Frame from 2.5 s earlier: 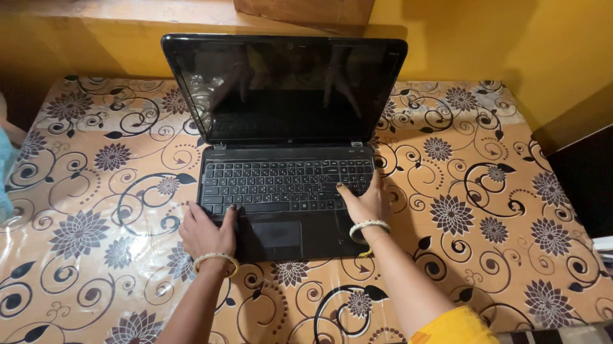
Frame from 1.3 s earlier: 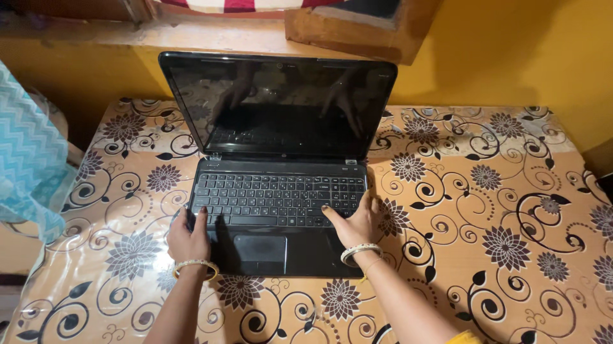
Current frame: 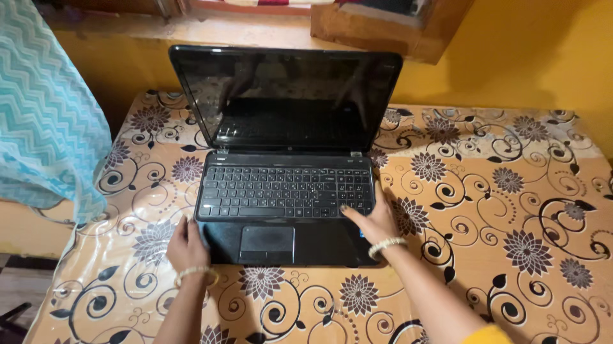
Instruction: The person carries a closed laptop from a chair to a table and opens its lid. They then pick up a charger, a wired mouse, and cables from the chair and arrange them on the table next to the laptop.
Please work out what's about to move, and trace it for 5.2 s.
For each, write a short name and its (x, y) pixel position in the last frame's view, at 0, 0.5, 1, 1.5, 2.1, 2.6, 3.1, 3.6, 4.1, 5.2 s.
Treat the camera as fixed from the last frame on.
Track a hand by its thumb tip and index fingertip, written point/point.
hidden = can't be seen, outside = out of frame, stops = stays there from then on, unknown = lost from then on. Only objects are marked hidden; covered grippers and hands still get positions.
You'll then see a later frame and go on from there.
left hand: (193, 218)/(184, 213) (192, 232)/(186, 223) (195, 239)/(190, 227) (195, 239)/(188, 227) (223, 254)/(201, 242) (257, 269)/(217, 254) (186, 312)/(165, 292) outside outside outside
right hand: (343, 210)/(379, 183) (364, 213)/(380, 199) (365, 220)/(381, 204) (362, 222)/(381, 206) (356, 247)/(393, 225) (285, 280)/(309, 235) (203, 321)/(187, 279) outside outside outside

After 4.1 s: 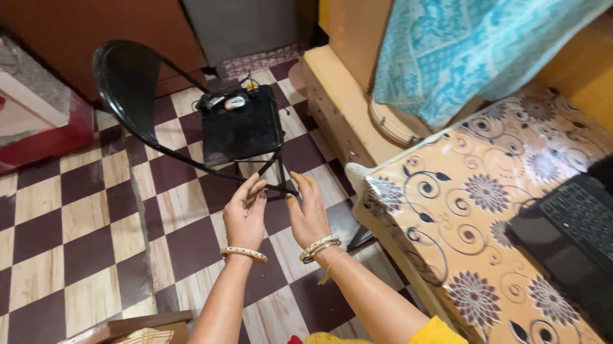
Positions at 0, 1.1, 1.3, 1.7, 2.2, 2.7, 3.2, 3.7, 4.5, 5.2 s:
black power cord with yellow-white plug: (253, 88) (253, 88) (253, 88) (253, 88) (253, 88) (233, 93) (233, 87) (230, 81) (212, 64) (195, 53)
left hand: (263, 195)/(257, 175) (186, 123)/(179, 110) (175, 111)/(170, 100) (178, 105)/(174, 98) (188, 113)/(185, 109) (188, 111)/(185, 107) (203, 99)/(201, 96) (224, 81)/(223, 84) (217, 61)/(217, 66) (190, 33)/(200, 30)
right hand: (291, 197)/(294, 173) (221, 103)/(225, 91) (204, 93)/(206, 85) (201, 98)/(205, 91) (223, 103)/(225, 93) (233, 103)/(236, 96) (230, 102)/(234, 94) (220, 91)/(214, 79) (193, 78)/(187, 72) (209, 72)/(223, 42)

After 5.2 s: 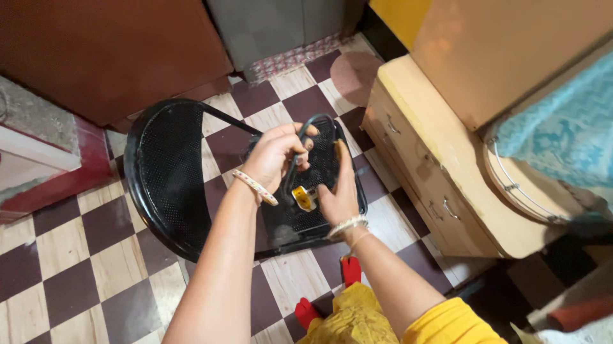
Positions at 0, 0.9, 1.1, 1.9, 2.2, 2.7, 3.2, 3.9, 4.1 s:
black power cord with yellow-white plug: (299, 162) (460, 219) (570, 236) outside outside outside outside outside outside
left hand: (301, 144)/(312, 135) (486, 149)/(509, 156) outside outside unknown
right hand: (322, 187)/(342, 141) (471, 248)/(435, 260) (542, 281)/(496, 292) outside outside outside outside outside outside

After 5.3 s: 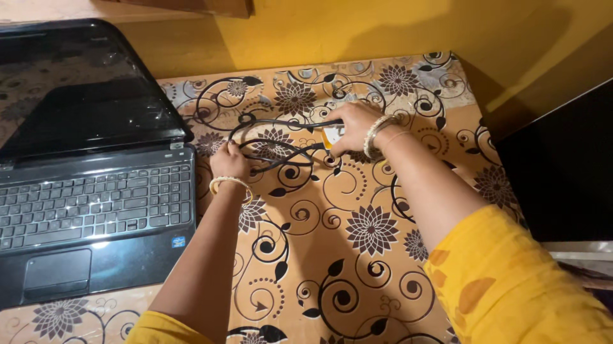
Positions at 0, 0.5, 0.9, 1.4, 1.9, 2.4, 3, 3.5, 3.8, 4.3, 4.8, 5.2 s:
left hand: (232, 141)/(234, 146) (250, 145)/(239, 143) (247, 146)/(235, 138) (238, 148)/(223, 136) (67, 219)/(64, 200) outside outside outside outside outside outside outside
right hand: (334, 158)/(328, 123) (337, 158)/(326, 128) (338, 163)/(325, 132) (296, 167)/(288, 121) (91, 223)/(63, 210) outside outside outside outside outside outside outside

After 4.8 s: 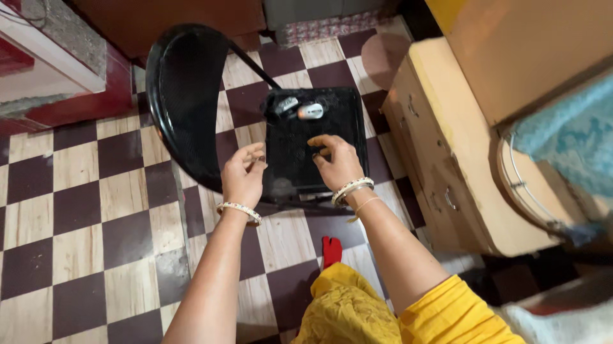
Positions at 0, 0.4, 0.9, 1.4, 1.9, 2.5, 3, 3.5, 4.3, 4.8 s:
silver wired mouse: (310, 112) (310, 112) (310, 112) (293, 120) (292, 125) (270, 108) (274, 95) (302, 83) (479, 178) outside
left hand: (261, 159)/(261, 143) (249, 135)/(247, 126) (265, 137)/(261, 132) (268, 136)/(264, 132) (268, 135)/(265, 132) (265, 127)/(266, 126) (255, 116)/(257, 109) (270, 98)/(270, 83) (430, 172)/(438, 145) outside
right hand: (317, 158)/(311, 144) (299, 136)/(299, 120) (300, 135)/(305, 116) (298, 133)/(301, 112) (297, 137)/(301, 120) (272, 110)/(272, 115) (277, 91)/(268, 99) (307, 81)/(297, 84) (484, 188)/(473, 171) outside

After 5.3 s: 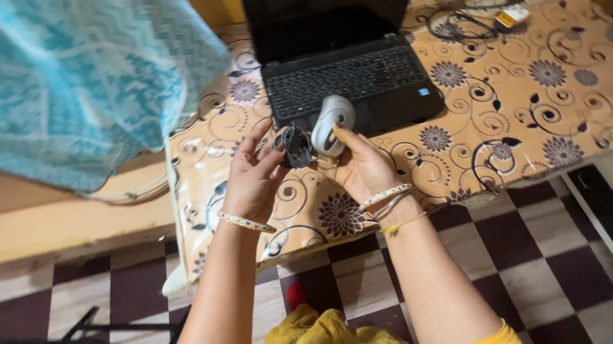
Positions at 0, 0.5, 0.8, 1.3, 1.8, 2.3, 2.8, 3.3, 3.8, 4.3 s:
silver wired mouse: (332, 126) (410, 72) (451, 77) (470, 112) (464, 115) (469, 113) (471, 111) (472, 112) (482, 106) (482, 106)
left hand: (281, 151)/(269, 124) (349, 108)/(350, 93) (398, 118)/(395, 108) (416, 148)/(413, 139) (405, 148)/(399, 138) (410, 144)/(402, 136) (411, 141)/(402, 131) (415, 137)/(408, 122) (413, 124)/(403, 112) (339, 131)/(331, 120)
right hand: (343, 129)/(326, 127) (414, 86)/(396, 85) (444, 91)/(429, 92) (458, 123)/(451, 125) (453, 123)/(449, 121) (453, 121)/(455, 122) (453, 122)/(467, 119) (451, 130)/(465, 122) (454, 106)/(470, 91) (355, 136)/(352, 123)

